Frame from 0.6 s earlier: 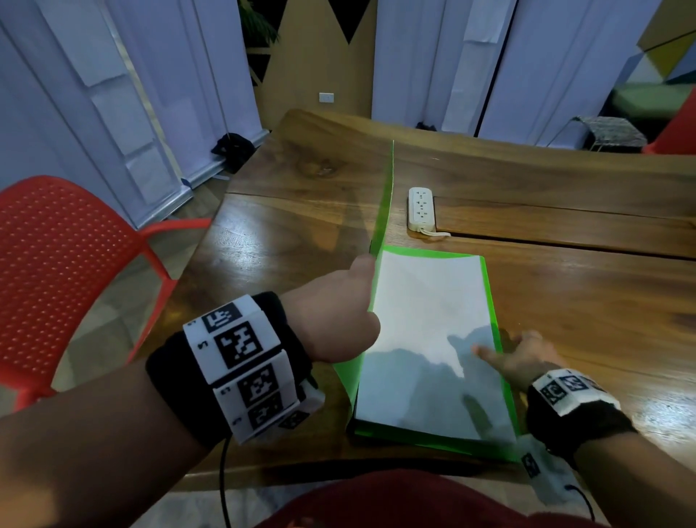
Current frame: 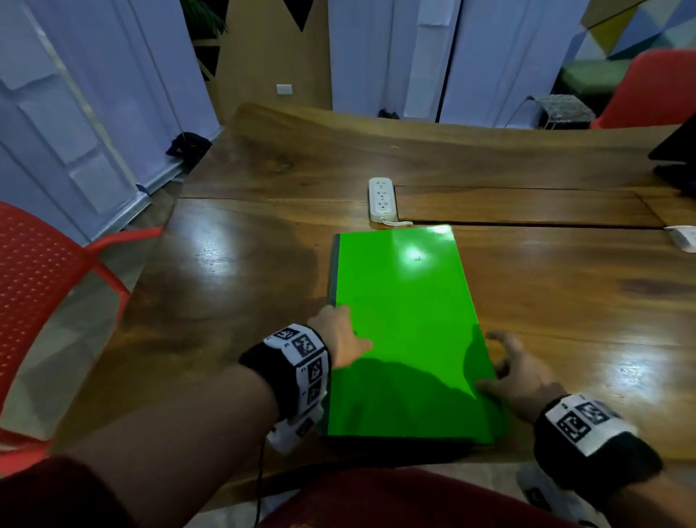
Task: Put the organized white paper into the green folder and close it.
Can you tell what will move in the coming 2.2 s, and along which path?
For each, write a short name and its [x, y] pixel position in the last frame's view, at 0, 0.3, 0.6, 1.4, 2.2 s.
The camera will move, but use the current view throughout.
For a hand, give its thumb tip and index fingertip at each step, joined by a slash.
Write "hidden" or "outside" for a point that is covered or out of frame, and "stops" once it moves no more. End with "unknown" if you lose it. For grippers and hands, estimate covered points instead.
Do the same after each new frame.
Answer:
green folder: [407, 327] [408, 334] [408, 329] [342, 319] [331, 308]
left hand: [375, 342]/[349, 314] [344, 336]/[332, 341] [344, 329]/[332, 325] [280, 331]/[265, 325] [275, 320]/[250, 324]
right hand: [476, 384]/[484, 333] [477, 397]/[473, 360] [470, 398]/[486, 374] [417, 359]/[416, 362] [395, 349]/[400, 352]

